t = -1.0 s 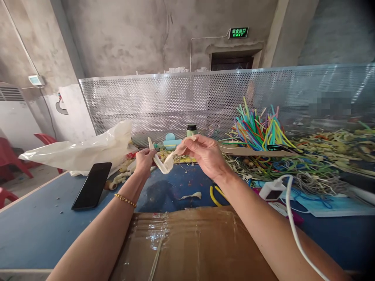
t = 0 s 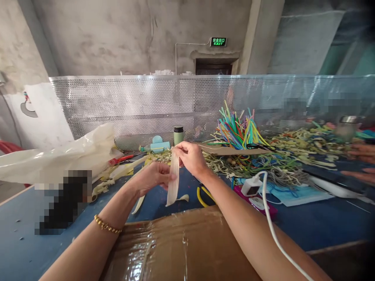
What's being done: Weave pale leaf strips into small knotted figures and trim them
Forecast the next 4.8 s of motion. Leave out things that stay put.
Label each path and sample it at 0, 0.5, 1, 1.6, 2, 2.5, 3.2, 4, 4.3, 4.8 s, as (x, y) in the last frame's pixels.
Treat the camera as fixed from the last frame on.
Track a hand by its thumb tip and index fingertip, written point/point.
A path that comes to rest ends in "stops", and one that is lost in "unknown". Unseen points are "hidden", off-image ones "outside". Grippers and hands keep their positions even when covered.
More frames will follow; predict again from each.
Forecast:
wide pale leaf strip: (173, 178) (161, 157) (159, 148) (155, 150) (162, 146) (162, 146) (164, 147) (160, 147) (161, 146) (164, 146)
left hand: (181, 177)/(178, 180) (169, 163)/(167, 167) (168, 162)/(166, 165) (165, 159)/(163, 162) (167, 160)/(165, 165) (168, 162)/(164, 168) (169, 163)/(164, 170) (170, 158)/(169, 165) (168, 158)/(165, 163) (168, 161)/(165, 165)
right hand: (174, 148)/(174, 153) (164, 169)/(170, 171) (165, 164)/(169, 167) (165, 170)/(166, 171) (168, 163)/(169, 166) (170, 164)/(169, 166) (170, 167)/(171, 169) (167, 160)/(168, 165) stops

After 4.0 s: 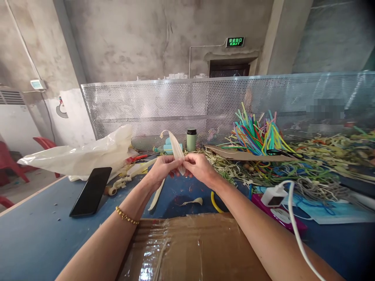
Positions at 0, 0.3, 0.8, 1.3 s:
left hand: (187, 160)/(184, 167) (184, 161)/(180, 165) (183, 163)/(181, 167) (183, 167)/(178, 171)

